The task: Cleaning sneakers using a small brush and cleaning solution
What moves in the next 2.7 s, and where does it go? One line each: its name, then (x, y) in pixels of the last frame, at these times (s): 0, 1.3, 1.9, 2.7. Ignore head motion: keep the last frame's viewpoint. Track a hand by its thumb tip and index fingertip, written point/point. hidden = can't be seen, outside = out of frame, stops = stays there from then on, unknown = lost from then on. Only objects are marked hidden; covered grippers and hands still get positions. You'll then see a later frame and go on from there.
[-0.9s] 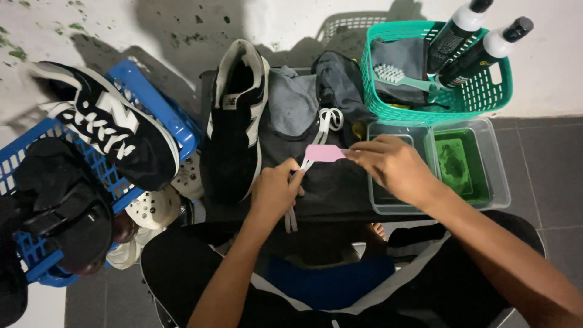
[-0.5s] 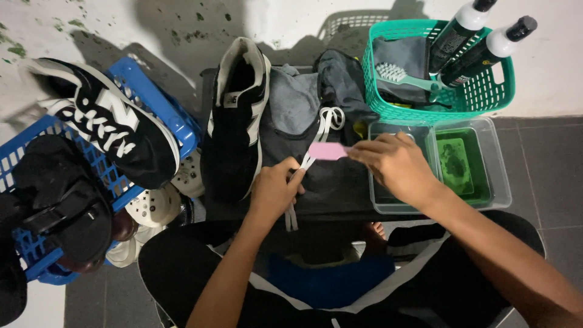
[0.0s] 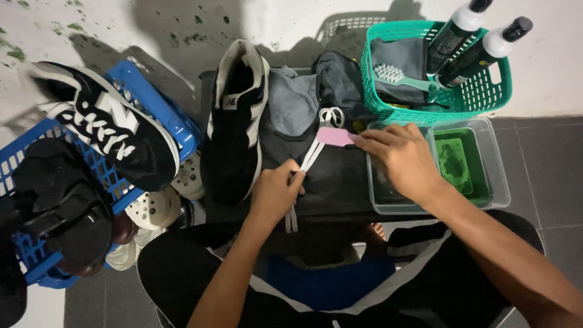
small pink brush: (338, 137) (336, 141) (334, 141) (331, 151)
white shoelaces: (317, 149) (316, 153) (317, 153) (323, 136)
left hand: (305, 174)/(301, 180) (298, 182)/(296, 163) (299, 177)/(294, 176) (298, 176)/(291, 178)

